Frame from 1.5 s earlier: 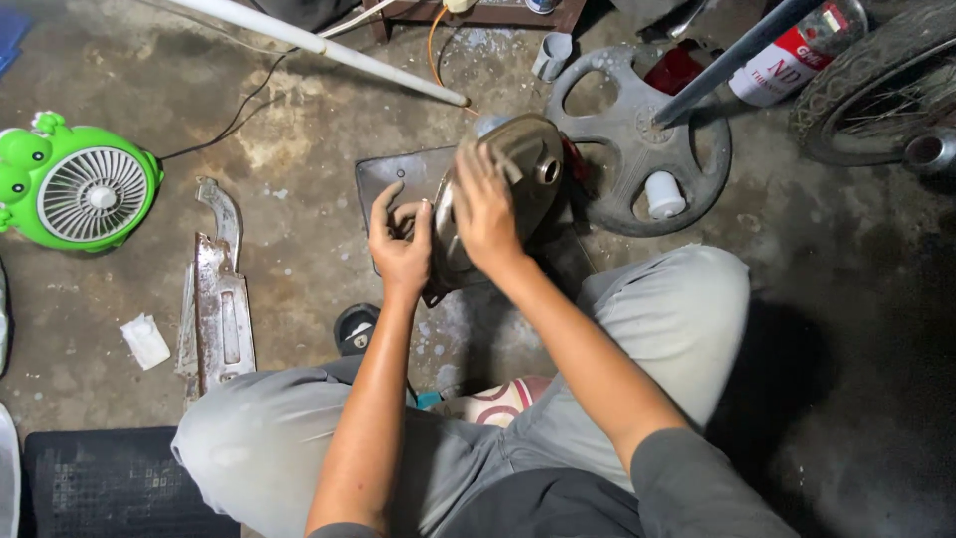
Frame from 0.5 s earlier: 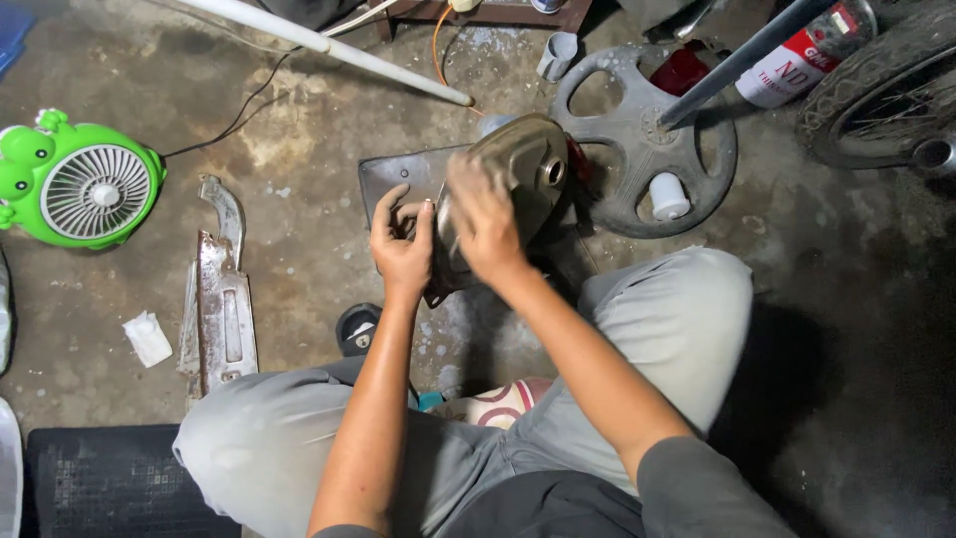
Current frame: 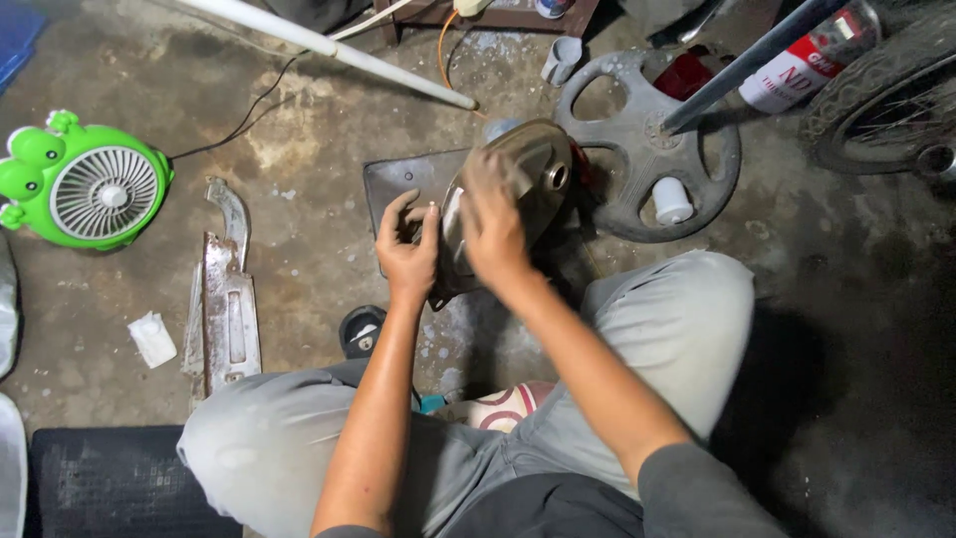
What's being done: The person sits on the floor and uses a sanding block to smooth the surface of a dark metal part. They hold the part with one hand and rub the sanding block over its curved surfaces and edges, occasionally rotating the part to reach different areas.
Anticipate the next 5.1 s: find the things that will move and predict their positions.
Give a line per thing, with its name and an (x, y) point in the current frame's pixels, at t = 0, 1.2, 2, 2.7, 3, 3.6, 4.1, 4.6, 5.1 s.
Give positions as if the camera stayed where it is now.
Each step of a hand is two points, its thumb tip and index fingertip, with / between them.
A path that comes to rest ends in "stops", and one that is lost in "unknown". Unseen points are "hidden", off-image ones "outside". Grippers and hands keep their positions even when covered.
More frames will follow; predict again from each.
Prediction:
metal fuel tank: (506, 200) (475, 210) (470, 197) (476, 193) (470, 190) (464, 209) (468, 212) (468, 202) (494, 180)
piece of sandpaper: (502, 167) (511, 139) (534, 122) (578, 111) (573, 117) (540, 143) (541, 139) (533, 137) (537, 145)
left hand: (432, 210)/(414, 193) (400, 210)/(380, 196) (414, 187)/(386, 160) (425, 179)/(390, 166) (425, 193)/(386, 170) (421, 245)/(386, 236) (425, 246)/(391, 236) (436, 244)/(406, 239) (486, 235)/(466, 192)
right hand: (460, 198)/(463, 166) (480, 157)/(479, 128) (536, 140)/(522, 113) (578, 121)/(566, 101) (572, 128)/(564, 109) (539, 160)/(527, 136) (544, 147)/(531, 124) (542, 151)/(525, 131) (547, 155)/(530, 146)

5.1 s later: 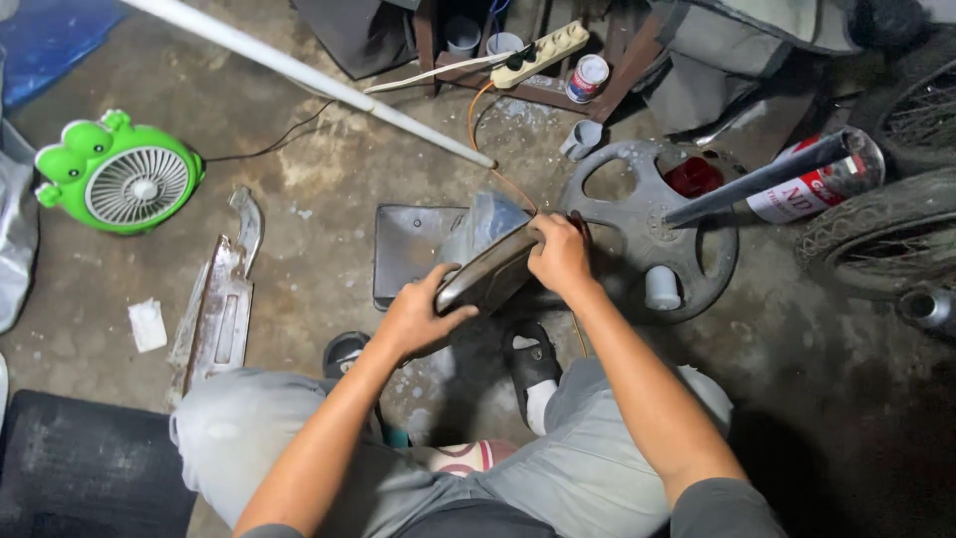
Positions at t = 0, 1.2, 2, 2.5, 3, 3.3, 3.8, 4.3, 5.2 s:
metal fuel tank: (488, 260) (458, 261) (471, 259) (489, 254) (477, 248) (480, 242) (473, 237) (479, 230) (476, 243)
piece of sandpaper: (536, 233) (510, 196) (515, 200) (540, 210) (529, 202) (524, 202) (501, 209) (496, 219) (531, 194)
left hand: (470, 313)/(460, 268) (431, 291)/(421, 294) (450, 289)/(440, 272) (461, 295)/(453, 271) (449, 291)/(440, 266) (455, 294)/(442, 266) (450, 292)/(437, 282) (456, 294)/(443, 277) (445, 295)/(432, 286)
right hand: (543, 244)/(529, 232) (518, 208)/(496, 188) (517, 223)/(492, 217) (549, 218)/(526, 211) (529, 229)/(506, 214) (523, 229)/(505, 216) (491, 244)/(463, 240) (455, 255)/(454, 265) (523, 218)/(503, 202)

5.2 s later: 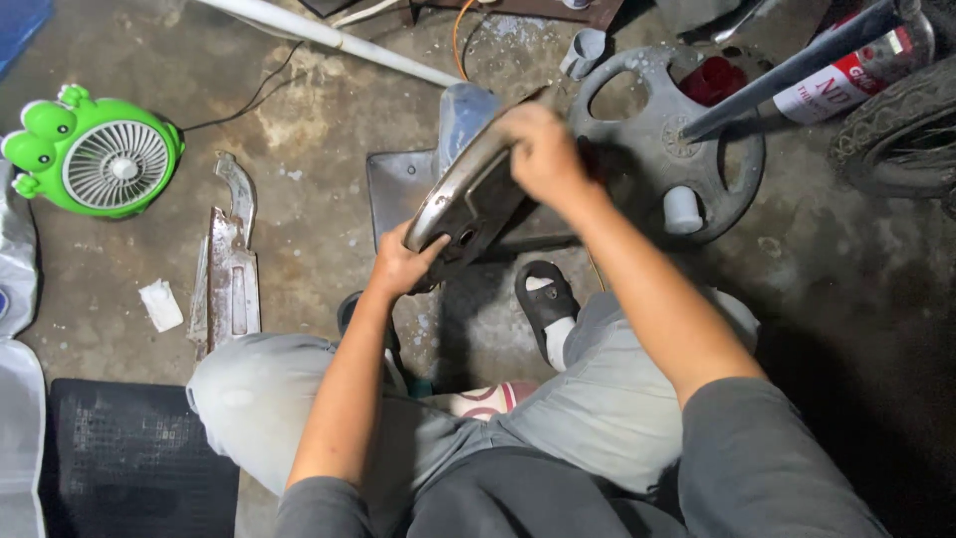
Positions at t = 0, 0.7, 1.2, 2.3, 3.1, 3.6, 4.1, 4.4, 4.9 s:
piece of sandpaper: (526, 115) (528, 109) (535, 119) (527, 140) (529, 133) (522, 156) (532, 128) (528, 133) (520, 152)
left hand: (446, 240)/(432, 233) (432, 237)/(416, 247) (453, 241)/(440, 230) (451, 248)/(439, 229) (450, 247)/(438, 244) stops
right hand: (520, 144)/(495, 128) (529, 109)/(511, 93) (511, 160)/(504, 121) (448, 184)/(493, 131) (450, 174)/(494, 120) (435, 214)/(479, 149) (451, 166)/(496, 118) (448, 183)/(485, 126) (437, 206)/(477, 146)

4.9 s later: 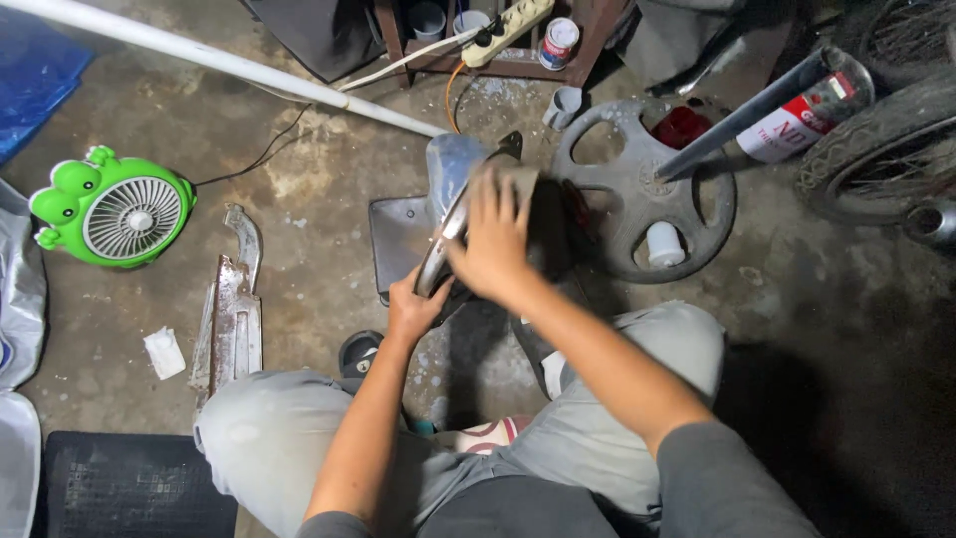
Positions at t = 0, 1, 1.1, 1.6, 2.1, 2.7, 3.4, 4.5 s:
piece of sandpaper: (512, 187) (517, 172) (495, 207) (514, 172) (504, 177) (514, 169) (498, 181) (509, 172)
right hand: (439, 237)/(474, 183) (440, 216)/(482, 164) (419, 272)/(456, 209) (437, 219)/(479, 168) (429, 236)/(468, 179) (435, 218)/(476, 169) (424, 239)/(464, 181) (435, 219)/(478, 169)

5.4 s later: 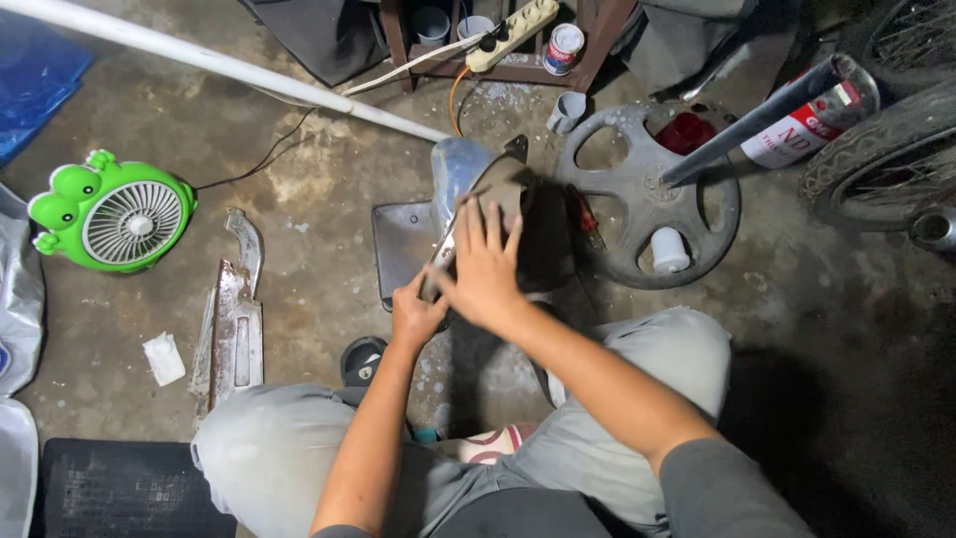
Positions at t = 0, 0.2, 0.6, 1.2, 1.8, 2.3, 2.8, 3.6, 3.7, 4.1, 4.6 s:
piece of sandpaper: (499, 206) (526, 172) (513, 186) (518, 176) (493, 211) (526, 167) (539, 164) (537, 169) (538, 171) (471, 252) (518, 163)
right hand: (425, 265)/(465, 206) (450, 217)/(494, 169) (433, 244)/(475, 189) (443, 223)/(484, 174) (420, 284)/(455, 224) (458, 203)/(495, 166) (475, 146)/(519, 140) (477, 150)/(518, 144) (480, 148)/(522, 140) (399, 318)/(434, 263) (463, 182)/(486, 153)

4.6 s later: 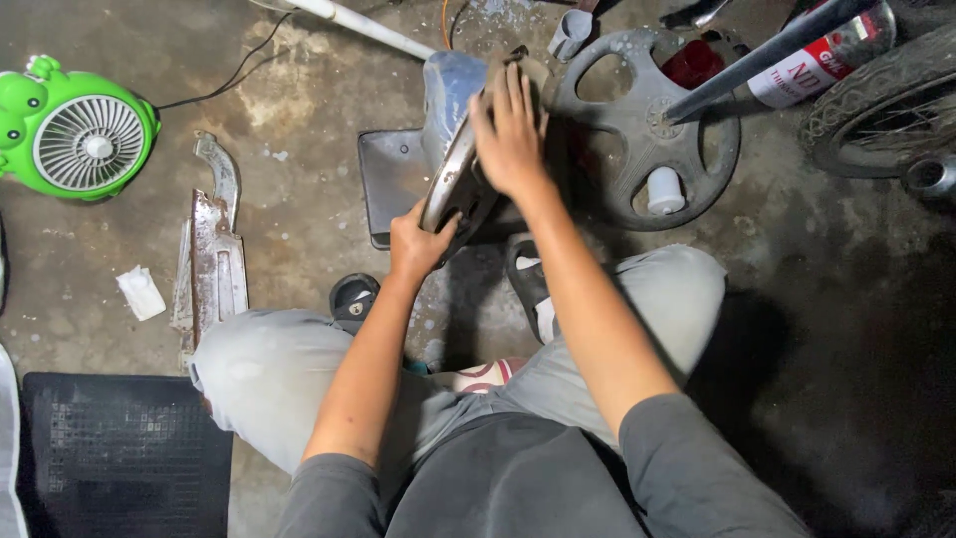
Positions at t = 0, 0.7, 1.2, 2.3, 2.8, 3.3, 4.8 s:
piece of sandpaper: (529, 82) (496, 135) (534, 68) (524, 102) (466, 205) (497, 146) (480, 168)
left hand: (460, 214)/(439, 198) (449, 224)/(434, 200) (463, 214)/(443, 192) (461, 219)/(442, 204) (452, 216)/(438, 190) (453, 226)/(436, 205) (439, 218)/(432, 204)
right hand: (468, 102)/(493, 69) (431, 179)/(470, 122) (480, 62)/(508, 48) (457, 110)/(495, 78) (404, 258)/(435, 202) (423, 197)/(468, 139) (413, 227)/(452, 163)

